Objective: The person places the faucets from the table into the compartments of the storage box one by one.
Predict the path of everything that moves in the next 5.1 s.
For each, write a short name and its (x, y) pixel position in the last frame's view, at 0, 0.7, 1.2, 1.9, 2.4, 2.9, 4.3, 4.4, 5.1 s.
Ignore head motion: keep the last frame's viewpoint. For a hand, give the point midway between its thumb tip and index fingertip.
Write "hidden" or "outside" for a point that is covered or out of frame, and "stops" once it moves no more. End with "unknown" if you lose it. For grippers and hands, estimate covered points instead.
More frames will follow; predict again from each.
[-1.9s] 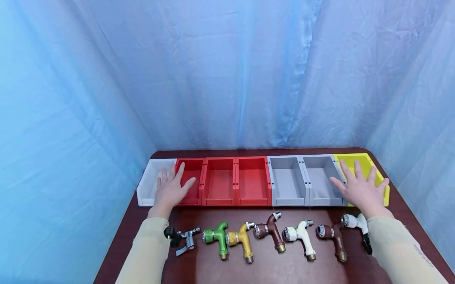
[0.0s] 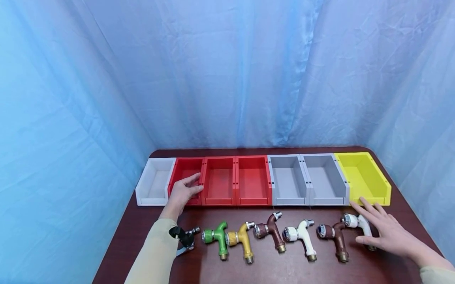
white faucet: (361, 223) (361, 223) (361, 223) (361, 223) (361, 224) (366, 220) (367, 190) (368, 188) (367, 180)
right hand: (353, 217) (353, 232) (354, 232) (352, 232) (353, 232) (355, 229) (358, 198) (359, 196) (359, 186)

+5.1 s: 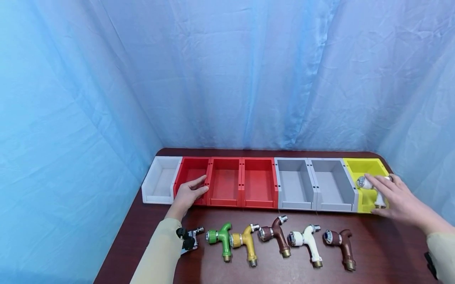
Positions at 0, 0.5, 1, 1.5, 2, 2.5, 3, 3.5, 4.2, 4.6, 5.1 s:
white faucet: (377, 187) (372, 180) (372, 178) (373, 178) (373, 178) (374, 179) (366, 184) stops
right hand: (369, 193) (365, 186) (366, 185) (367, 185) (368, 184) (368, 185) (369, 188) (367, 186) (366, 186) (363, 189) (353, 197)

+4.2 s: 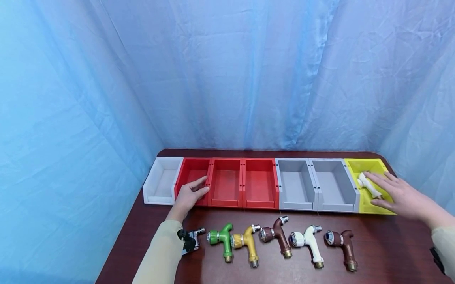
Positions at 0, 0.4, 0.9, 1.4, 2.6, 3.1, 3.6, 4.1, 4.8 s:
right hand: (367, 186) (364, 189) (354, 197) (349, 206) (335, 239) (335, 249) (336, 250) (335, 251) (339, 246)

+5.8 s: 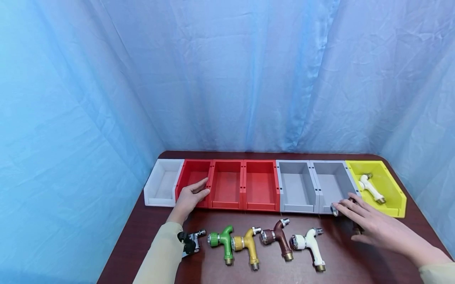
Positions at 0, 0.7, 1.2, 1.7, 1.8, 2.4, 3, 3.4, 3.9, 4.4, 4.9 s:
brown faucet: (351, 214) (351, 204) (351, 200) (350, 195) (350, 195) (349, 191) (346, 189) (344, 189) (342, 188) stops
right hand: (344, 221) (342, 212) (342, 207) (341, 203) (342, 202) (341, 199) (338, 198) (337, 196) (334, 195) stops

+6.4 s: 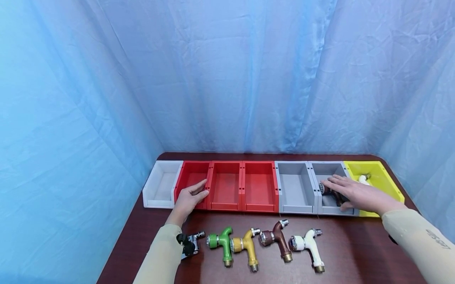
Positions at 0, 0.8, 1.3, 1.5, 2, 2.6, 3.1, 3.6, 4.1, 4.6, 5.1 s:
right hand: (332, 197) (332, 197) (332, 197) (332, 197) (330, 199) (325, 205) (324, 214) (324, 230) (318, 239) (311, 248) (308, 253)

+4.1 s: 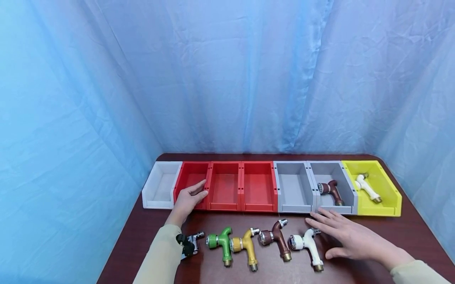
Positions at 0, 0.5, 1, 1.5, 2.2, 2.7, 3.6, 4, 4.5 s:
right hand: (317, 238) (310, 247) (307, 252) (306, 254) (304, 255) (302, 254) (303, 251) (303, 248) (303, 243)

